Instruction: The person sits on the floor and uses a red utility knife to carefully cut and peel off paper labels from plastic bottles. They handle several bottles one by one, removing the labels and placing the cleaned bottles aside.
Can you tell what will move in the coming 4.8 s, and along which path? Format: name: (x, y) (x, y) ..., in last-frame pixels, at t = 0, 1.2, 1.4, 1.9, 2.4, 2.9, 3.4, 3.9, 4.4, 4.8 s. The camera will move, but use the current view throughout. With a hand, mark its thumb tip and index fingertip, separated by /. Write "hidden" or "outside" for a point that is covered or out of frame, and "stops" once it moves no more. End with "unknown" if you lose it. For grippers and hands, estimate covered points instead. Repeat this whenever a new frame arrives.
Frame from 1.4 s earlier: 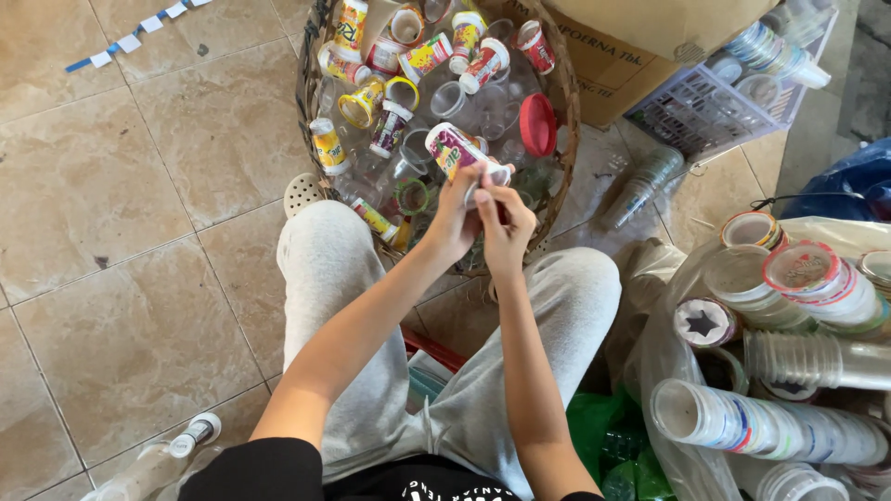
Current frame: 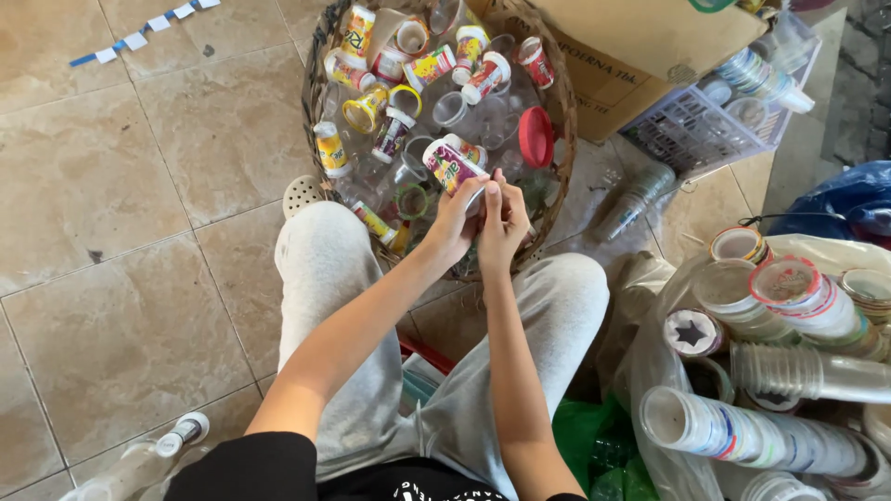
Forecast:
white plastic cup with purple label: (457, 168) (469, 161) (470, 162) (469, 148) (445, 128) (436, 126) (436, 127) (429, 124) (424, 120) (422, 116)
red utility knife: hidden (496, 214) (496, 215) (501, 218) (518, 244) (522, 248) (525, 249) (524, 245) (524, 248) (522, 256)
left hand: (488, 168)/(478, 178) (486, 164)/(482, 175) (488, 165)/(485, 175) (461, 128)/(492, 144) (446, 119)/(468, 126) (437, 114)/(455, 128) (437, 113)/(450, 131) (425, 118)/(439, 121) (418, 113)/(437, 114) (413, 109)/(429, 112)
right hand: (487, 188)/(479, 196) (477, 193)/(476, 192) (477, 194)/(477, 190) (484, 195)/(487, 184) (576, 186)/(546, 213) (575, 192)/(571, 176) (559, 196)/(566, 157) (565, 192)/(563, 164) (545, 196)/(540, 171) (507, 207)/(498, 190)

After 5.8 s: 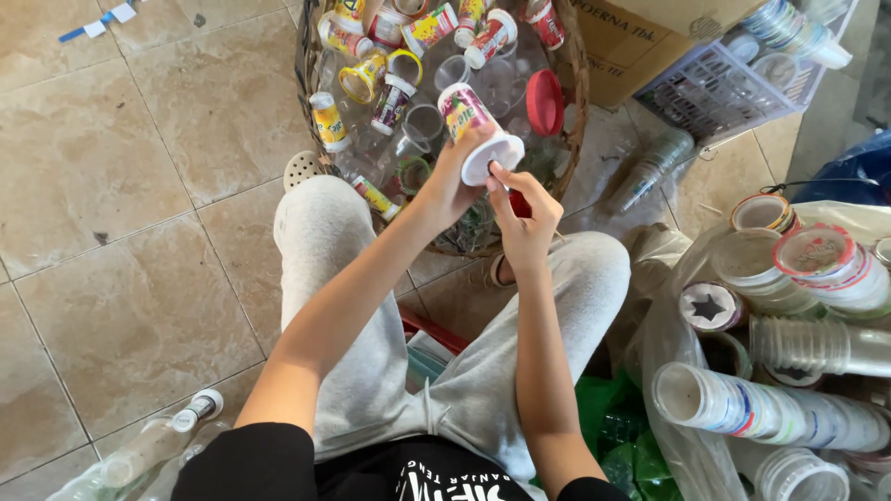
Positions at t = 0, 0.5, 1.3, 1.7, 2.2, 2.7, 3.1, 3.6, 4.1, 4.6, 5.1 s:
white plastic cup with purple label: (476, 129) (483, 143) (486, 143) (486, 142) (481, 143) (425, 122) (158, 317) (96, 455) (153, 429) (172, 417) (191, 402)
red utility knife: (518, 203) (527, 217) (536, 211) (530, 209) (522, 204) (518, 228) (494, 245) (427, 253) (399, 277) (313, 343) (325, 331)
left hand: (483, 122)/(485, 123) (499, 147)/(499, 120) (515, 155)/(507, 137) (513, 139)/(506, 132) (510, 136)/(507, 132) (431, 109)/(441, 114) (157, 325)/(138, 314) (115, 440)/(43, 480) (164, 424)/(118, 446) (180, 418)/(140, 430) (235, 407)/(197, 402)
right hand: (491, 178)/(493, 165) (497, 191)/(502, 182) (506, 193)/(508, 189) (502, 187)/(505, 183) (502, 177)/(505, 180) (533, 187)/(530, 180) (512, 195)/(514, 190) (427, 191)/(417, 193) (352, 234)/(351, 191) (275, 303)/(253, 296) (288, 284)/(288, 285)

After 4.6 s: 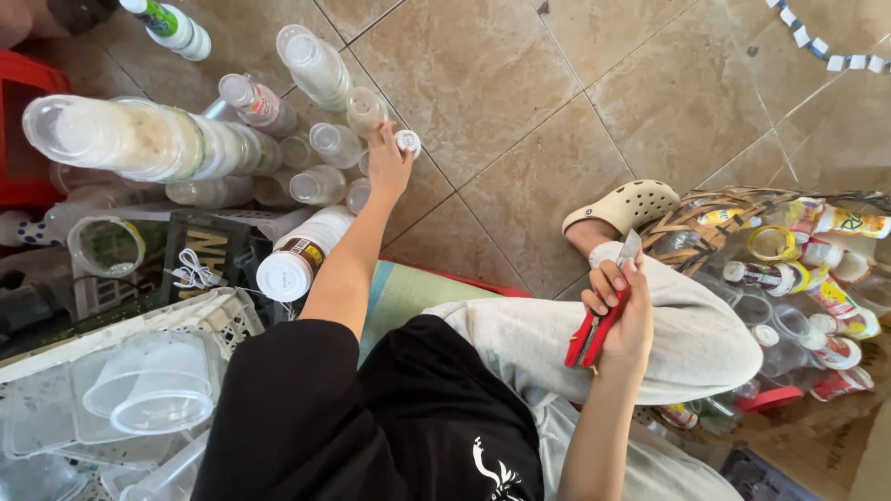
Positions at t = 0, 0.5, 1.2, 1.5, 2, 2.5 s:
red utility knife: (601, 312) (607, 314) (722, 429) (612, 359) (619, 354) (656, 332)
left hand: (407, 152)/(395, 125) (410, 185)/(404, 149) (459, 164)/(465, 146) (503, 156)/(509, 139) (736, 280)/(755, 276) (766, 344)/(793, 359)
right hand: (630, 264)/(641, 248) (648, 269)/(653, 272) (782, 421)/(798, 408) (634, 329)/(643, 327) (628, 332)/(635, 325) (651, 330)/(663, 326)

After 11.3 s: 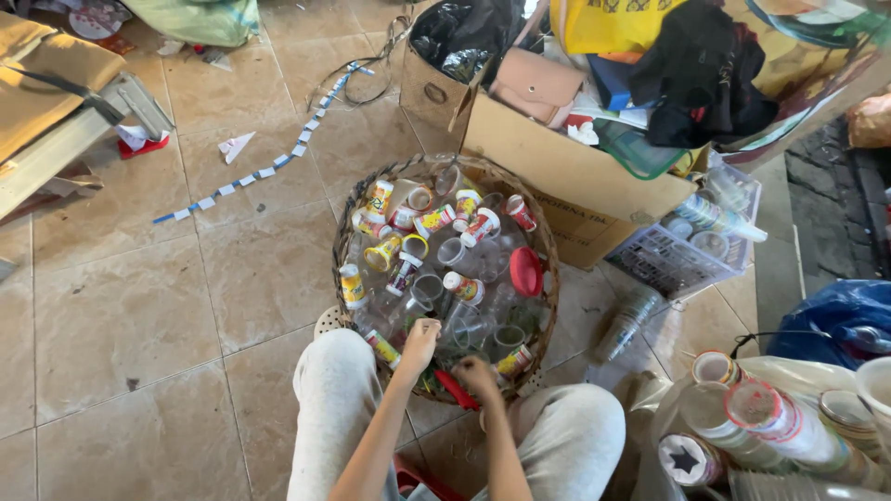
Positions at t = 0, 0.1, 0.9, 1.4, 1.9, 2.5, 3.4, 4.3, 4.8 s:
red utility knife: (455, 388) (446, 381) (463, 387) (465, 391) (472, 394) (470, 374) (483, 372) (472, 371) (472, 372)
woven basket of plastic cups: (445, 278) (445, 278) (445, 278) (445, 278) (445, 278) (427, 282) (431, 282) stops
left hand: (439, 321)/(437, 321) (430, 328)/(425, 328) (406, 377)/(400, 362) (405, 376)/(402, 362) (420, 380)/(416, 370) (395, 394)/(393, 375) (407, 387)/(397, 371) (404, 389)/(395, 378) (407, 381)/(400, 381)
right hand: (456, 369)/(459, 364) (441, 390)/(453, 380) (459, 381)/(460, 377) (466, 379)/(465, 382) (470, 394)/(478, 403) (464, 382)/(469, 391) (471, 377)/(478, 384) (466, 377)/(470, 382) (467, 378)/(471, 386)

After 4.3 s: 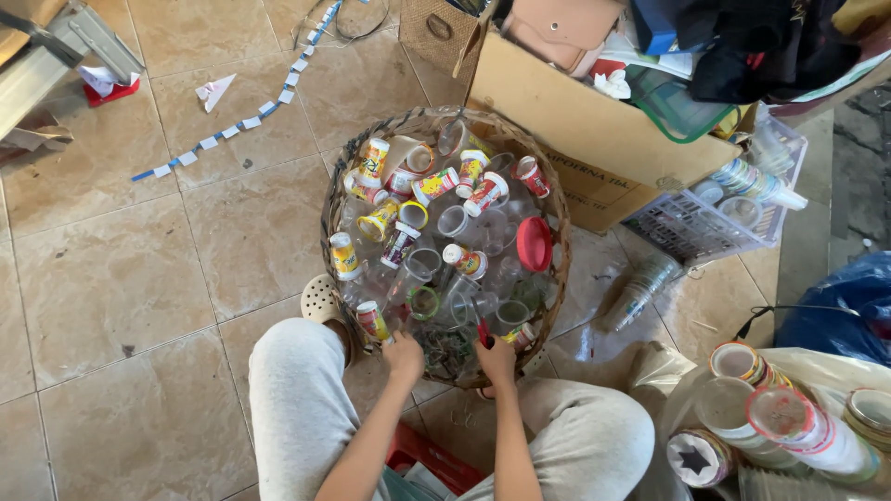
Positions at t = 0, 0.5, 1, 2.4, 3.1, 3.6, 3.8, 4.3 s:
red utility knife: (483, 334) (482, 335) (486, 330) (540, 328) (546, 325) (497, 291) (471, 279) (420, 261)
woven basket of plastic cups: (445, 246) (449, 246) (451, 243) (452, 250) (458, 252) (384, 255) (347, 262) (284, 270)
left hand: (413, 348)/(404, 336) (416, 341)/(408, 339) (420, 337)/(409, 335) (373, 314)/(344, 291) (371, 326)/(346, 314) (325, 358)/(301, 357) (306, 369)/(285, 376) (258, 391)/(233, 408)
right hand: (477, 341)/(480, 345) (478, 341)/(481, 349) (480, 340)/(482, 347) (529, 329)/(544, 330) (533, 335)/(544, 334) (490, 307)/(496, 299) (466, 290)/(470, 285) (412, 278)/(420, 266)

